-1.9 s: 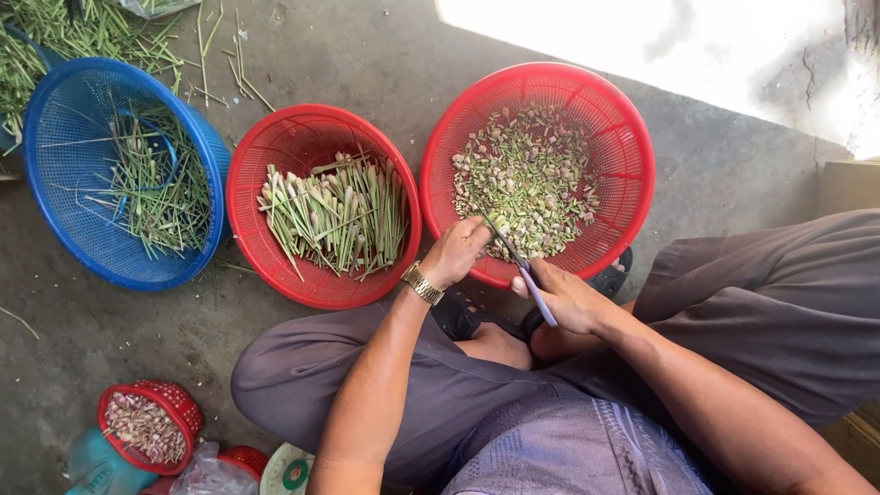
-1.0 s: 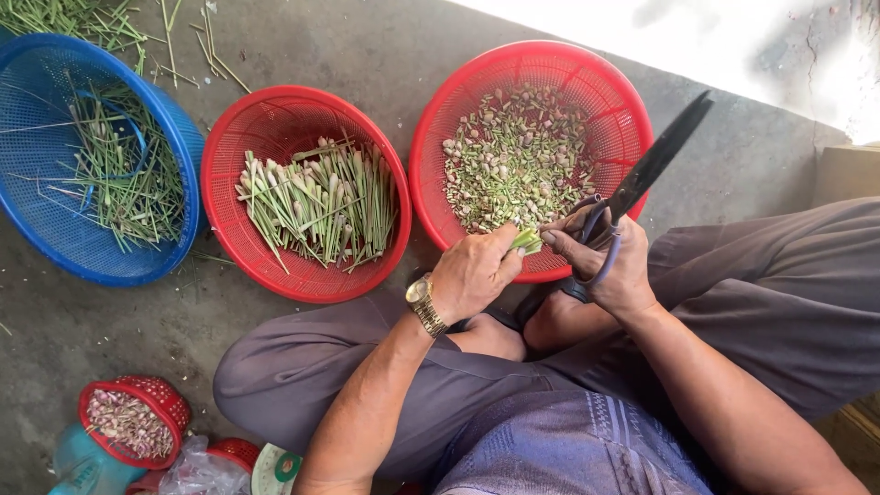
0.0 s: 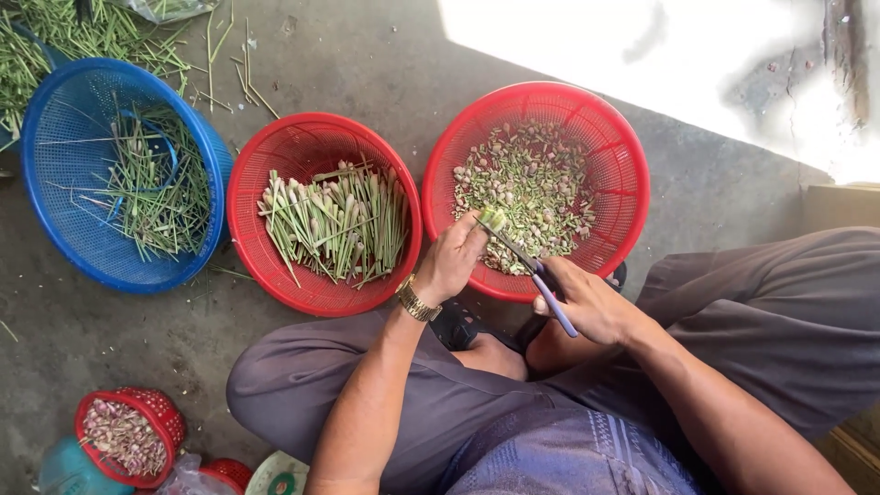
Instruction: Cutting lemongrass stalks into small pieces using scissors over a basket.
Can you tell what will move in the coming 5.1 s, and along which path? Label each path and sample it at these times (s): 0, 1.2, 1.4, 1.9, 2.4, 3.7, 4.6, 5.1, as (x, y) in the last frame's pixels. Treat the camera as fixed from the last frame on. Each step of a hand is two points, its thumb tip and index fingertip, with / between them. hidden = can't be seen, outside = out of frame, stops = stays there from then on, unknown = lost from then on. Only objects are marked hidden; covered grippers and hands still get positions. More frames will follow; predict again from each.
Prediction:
purple-handled scissors: (531, 268) (527, 292) (527, 281) (528, 287) (526, 296) (538, 273) (567, 219) (539, 256)
bunch of lemongrass stalks: (487, 223) (489, 260) (488, 244) (497, 251) (491, 262) (497, 251) (527, 269) (476, 211)
left hand: (487, 227)/(497, 230) (493, 262)/(489, 281) (490, 248)/(488, 265) (500, 257)/(497, 266) (499, 269)/(489, 282) (500, 266)/(498, 253) (525, 279)/(517, 275) (475, 220)/(477, 237)
right hand: (528, 306)/(538, 278) (524, 315)/(547, 326) (523, 306)/(539, 317) (512, 300)/(530, 307) (524, 319)/(544, 327) (522, 293)/(530, 300) (532, 263)/(540, 261) (539, 260)/(538, 281)

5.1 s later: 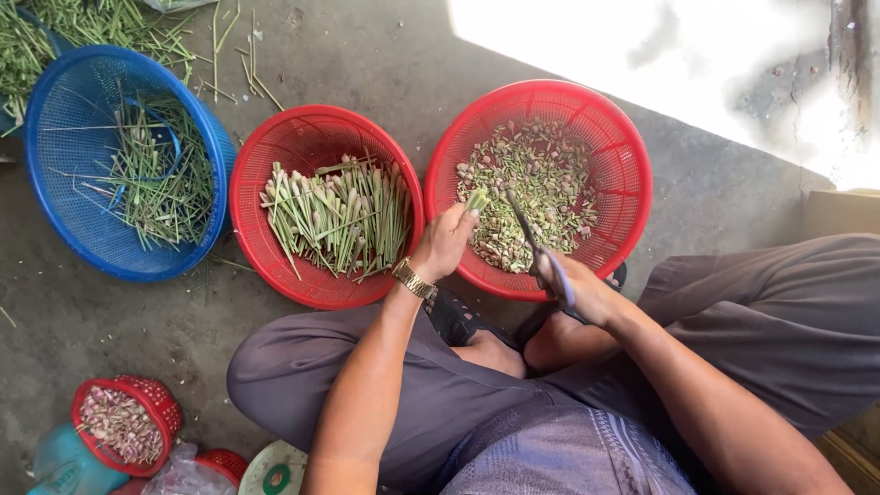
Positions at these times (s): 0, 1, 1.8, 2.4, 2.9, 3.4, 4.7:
purple-handled scissors: (538, 250) (525, 273) (525, 273) (523, 271) (526, 283) stops
bunch of lemongrass stalks: (474, 205) (490, 244) (492, 246) (488, 230) (495, 248) stops
left hand: (474, 215)/(476, 231) (491, 247)/(485, 264) (490, 252)/(485, 269) (488, 237)/(488, 253) (497, 252)/(489, 272) (491, 259)/(486, 279) (494, 255)/(492, 275)
right hand: (537, 255)/(536, 275) (520, 304)/(538, 307) (521, 295)/(539, 309) (514, 284)/(523, 293) (514, 299)/(534, 311) (523, 306)/(543, 322) (524, 308)/(541, 318)

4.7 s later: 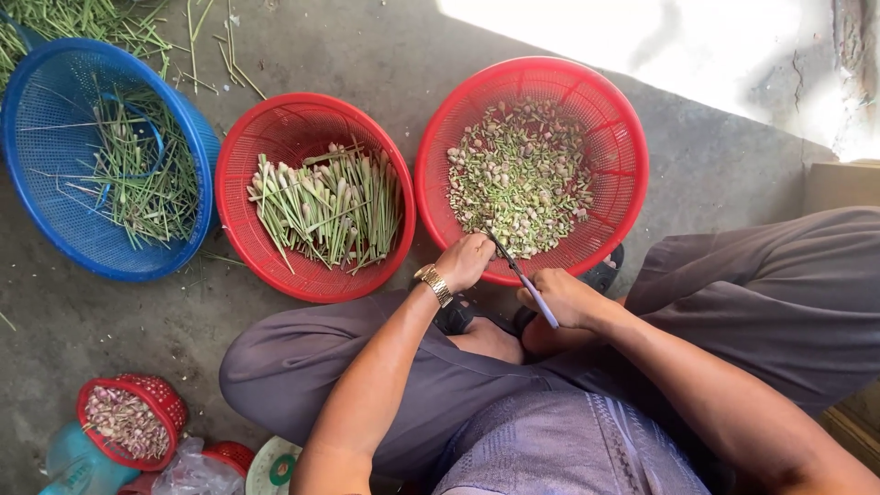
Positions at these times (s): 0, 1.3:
purple-handled scissors: (521, 276) (545, 214)
bunch of lemongrass stalks: (488, 241) (490, 208)
left hand: (490, 245)/(489, 265) (487, 215)/(485, 208)
right hand: (521, 297)/(538, 307) (526, 233)/(527, 255)

